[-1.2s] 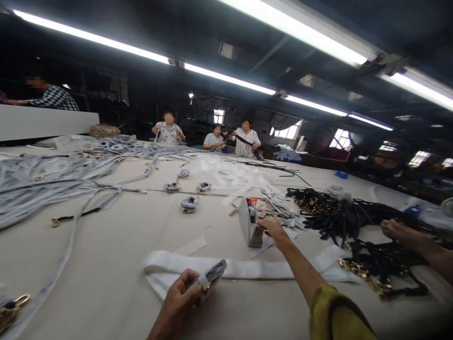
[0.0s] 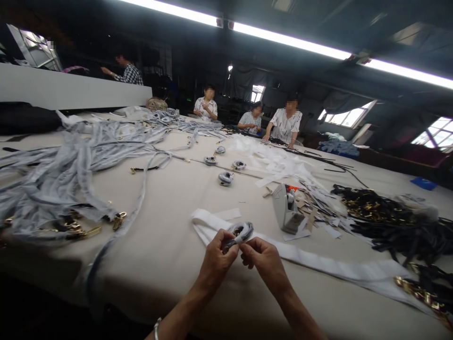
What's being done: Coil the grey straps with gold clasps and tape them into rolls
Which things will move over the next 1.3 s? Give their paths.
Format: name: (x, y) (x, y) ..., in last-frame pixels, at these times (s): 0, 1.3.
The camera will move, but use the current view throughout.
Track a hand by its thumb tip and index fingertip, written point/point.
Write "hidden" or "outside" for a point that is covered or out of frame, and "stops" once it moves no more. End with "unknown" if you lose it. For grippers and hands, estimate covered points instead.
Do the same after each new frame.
coiled grey strap with gold clasps: (239, 234) (220, 137)
left hand: (237, 246)/(233, 243) (118, 244)/(114, 236)
right hand: (241, 243)/(244, 253) (246, 143)/(251, 137)

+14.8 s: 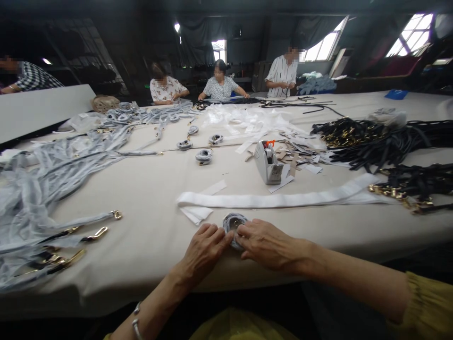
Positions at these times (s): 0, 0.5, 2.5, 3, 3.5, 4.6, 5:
grey strap with gold clasps: (236, 230) (239, 229) hidden (232, 221) hidden (245, 226) (244, 225)
brown paper strip: hidden hidden (292, 166) (286, 173) (287, 178) (225, 221) (234, 229)
right hand: (241, 251)/(241, 246) (239, 224)/(236, 216) (291, 181)/(282, 180) (282, 184)/(282, 183) (295, 184)/(287, 184) (244, 234)/(237, 235) (259, 237)/(246, 243)

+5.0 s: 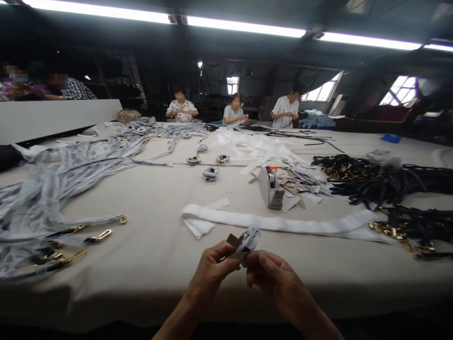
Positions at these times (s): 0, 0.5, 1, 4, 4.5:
grey strap with gold clasps: (247, 244) (245, 241) (240, 253) (220, 247) (218, 240)
brown paper strip: (236, 246) (236, 249) (237, 260) (213, 236) (222, 235)
left hand: (241, 257)/(243, 258) (247, 258)/(244, 258) (236, 256)/(236, 257) (216, 237)/(216, 242) (217, 249)/(221, 244)
right hand: (261, 256)/(247, 262) (246, 257)/(243, 253) (240, 260)/(239, 262) (279, 204)/(281, 210) (220, 240)/(226, 252)

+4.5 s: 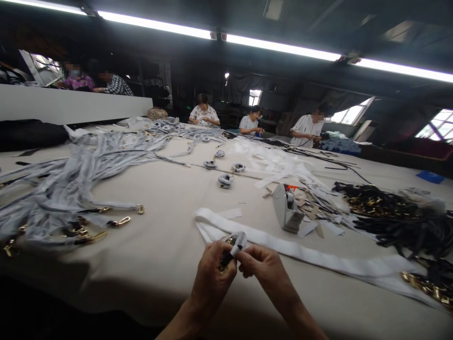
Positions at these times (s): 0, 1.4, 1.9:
grey strap with gold clasps: (233, 251) (234, 233) (225, 247)
left hand: (230, 260)/(234, 256) (235, 238)/(237, 221) (224, 217)/(223, 208)
right hand: (237, 251)/(240, 266) (244, 245)/(232, 225) (227, 232)/(220, 230)

